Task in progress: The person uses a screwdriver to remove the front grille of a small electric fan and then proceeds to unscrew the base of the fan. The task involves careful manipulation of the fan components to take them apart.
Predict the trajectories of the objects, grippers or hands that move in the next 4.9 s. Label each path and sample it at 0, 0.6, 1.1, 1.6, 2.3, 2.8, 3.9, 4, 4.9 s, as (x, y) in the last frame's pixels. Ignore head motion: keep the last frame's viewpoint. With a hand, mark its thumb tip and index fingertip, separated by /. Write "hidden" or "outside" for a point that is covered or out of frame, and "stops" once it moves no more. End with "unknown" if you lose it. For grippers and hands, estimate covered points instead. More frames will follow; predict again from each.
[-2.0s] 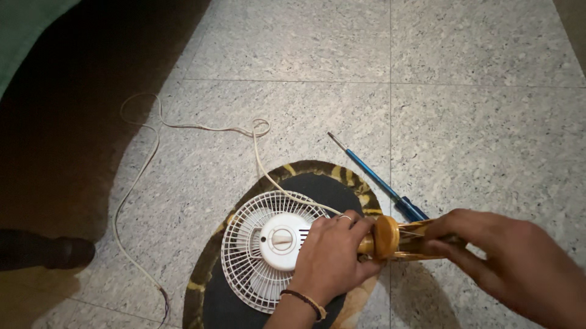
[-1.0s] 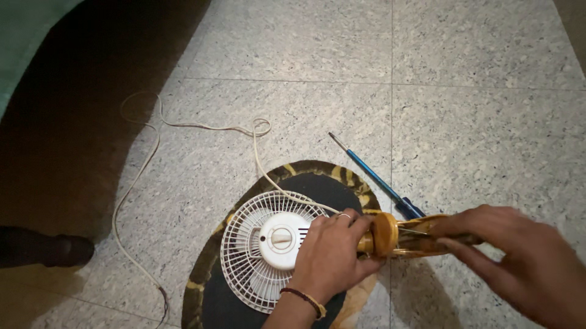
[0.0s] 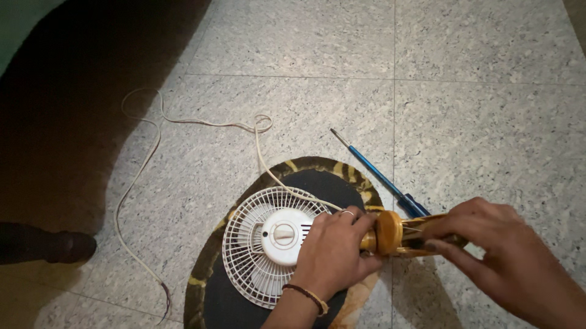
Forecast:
small white fan with yellow clip base: (295, 239) (295, 237) (294, 236) (295, 237) (293, 238) (294, 237) (299, 237) (301, 236) (304, 246)
small green screwdriver: (443, 239) (457, 221) (465, 212) (456, 211) (442, 211) (428, 220) (461, 236) (465, 233) (478, 225)
left hand: (380, 266)/(373, 219) (384, 264)/(375, 220) (384, 264)/(374, 218) (383, 263)/(373, 220) (382, 263)/(373, 220) (381, 266)/(373, 220) (387, 264)/(377, 219) (389, 263)/(376, 222) (395, 258)/(382, 221)
right hand: (433, 251)/(426, 237) (453, 226)/(455, 219) (462, 221)/(460, 212) (452, 214)/(452, 208) (443, 218)/(444, 213) (414, 231)/(418, 221) (462, 242)/(457, 230) (463, 241)/(455, 225) (478, 225)/(469, 218)

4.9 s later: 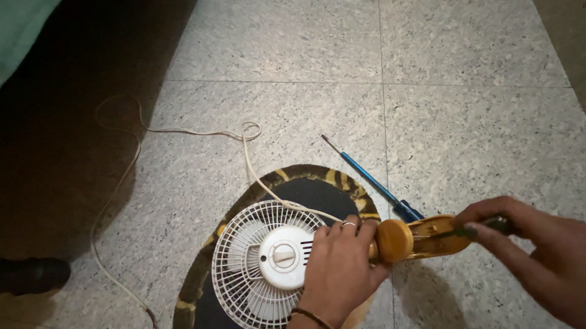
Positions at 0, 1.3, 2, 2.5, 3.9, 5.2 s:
small white fan with yellow clip base: (295, 257) (296, 261) (290, 260) (293, 260) (293, 262) (294, 274)
small green screwdriver: (471, 228) (446, 256) (456, 249) (439, 254) (482, 244) (470, 265)
left hand: (389, 266)/(374, 227) (388, 275)/(377, 227) (386, 271)/(373, 227) (380, 271)/(373, 225) (384, 277)/(373, 232) (381, 277)/(370, 230)
right hand: (471, 229)/(462, 221) (441, 265)/(426, 252) (463, 262)/(441, 242) (432, 262)/(417, 247) (489, 241)/(477, 234) (477, 271)/(470, 257)

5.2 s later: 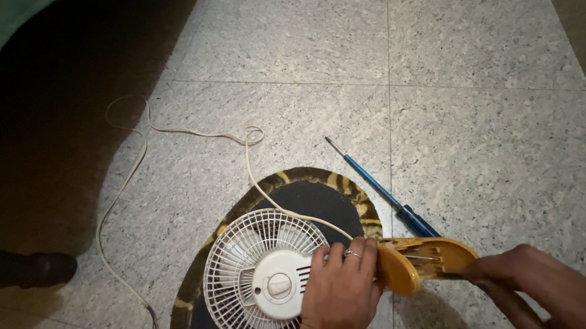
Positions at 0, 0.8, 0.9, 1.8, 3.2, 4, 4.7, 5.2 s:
small white fan with yellow clip base: (292, 284) (293, 286) (293, 286) (292, 284) (265, 285) (269, 282) stops
small green screwdriver: (472, 278) (463, 282) (464, 280) (467, 280) (384, 226) (431, 218) (454, 276) (447, 297)
left hand: (380, 289)/(370, 241) (382, 288)/(370, 242) (379, 285)/(369, 239) (379, 285)/(368, 239) (352, 319)/(357, 274) (358, 317)/(359, 267) (361, 312)/(355, 260) (360, 313)/(357, 262)
right hand: (480, 285)/(473, 270) (461, 285)/(452, 273) (467, 284)/(455, 268) (470, 287)/(458, 271) (389, 225)/(376, 220) (443, 226)/(429, 217) (440, 285)/(444, 276) (456, 312)/(444, 293)

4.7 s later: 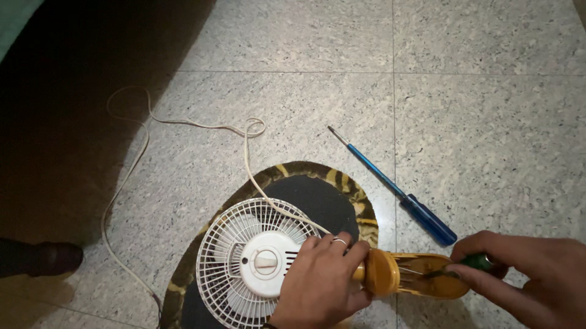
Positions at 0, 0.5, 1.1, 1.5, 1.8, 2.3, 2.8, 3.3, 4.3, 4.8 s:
small green screwdriver: (465, 265) (459, 286) (452, 283) (445, 291) (438, 285) (439, 284) (433, 281) (462, 259) (408, 225) (482, 254)
right hand: (451, 274)/(455, 264) (467, 301)/(455, 282) (457, 304)/(437, 279) (453, 310)/(433, 293) (451, 306)/(422, 287) (459, 304)/(436, 290) (449, 318)/(431, 301) (499, 284)/(476, 266) (407, 236)/(400, 226) (471, 255)/(465, 245)

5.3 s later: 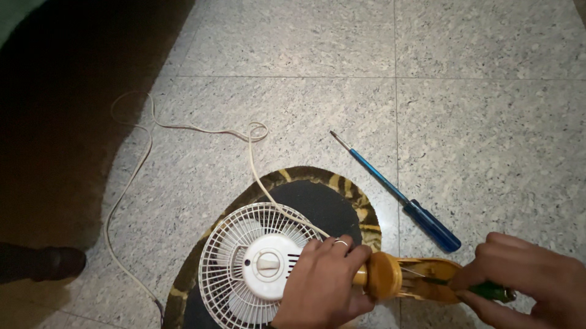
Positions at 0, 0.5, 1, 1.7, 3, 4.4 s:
small green screwdriver: (472, 289) (460, 306) (444, 296) (448, 300) (435, 283) (488, 280)
right hand: (468, 302)/(463, 289) (452, 319)/(432, 292) (440, 316)/(415, 290) (458, 317)/(435, 294) (447, 313)/(421, 293) (518, 302)/(492, 284)

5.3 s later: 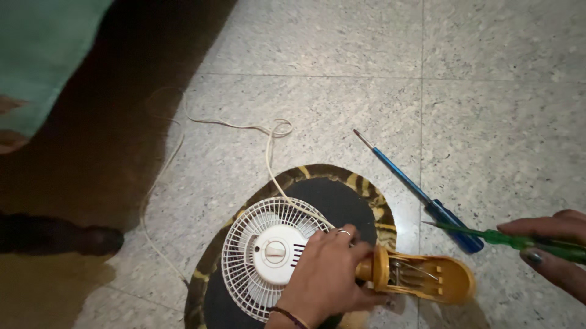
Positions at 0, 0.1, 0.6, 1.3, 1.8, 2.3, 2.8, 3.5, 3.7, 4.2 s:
small white fan with yellow clip base: (285, 255) (282, 257) (279, 255) (251, 253) (254, 244) (257, 240) stops
small green screwdriver: (513, 240) (511, 245) (469, 211) (404, 232) (369, 270) (372, 269) (379, 281) (378, 278) (375, 283) (370, 285)
left hand: (386, 305)/(368, 251) (382, 305)/(364, 252) (379, 285)/(350, 244) (337, 308)/(326, 259) (328, 310)/(326, 264) (332, 305)/(329, 261) (327, 309)/(330, 265) (328, 309)/(330, 269) (324, 309)/(330, 267) (329, 307)/(331, 266)
right hand: (520, 254)/(509, 234) (519, 256)/(511, 236) (480, 219)/(471, 208) (413, 250)/(398, 246) (386, 286)/(368, 273) (378, 284)/(366, 273) (388, 298)/(373, 286) (382, 295)/(368, 286) (378, 299)/(367, 284) (369, 298)/(369, 285)

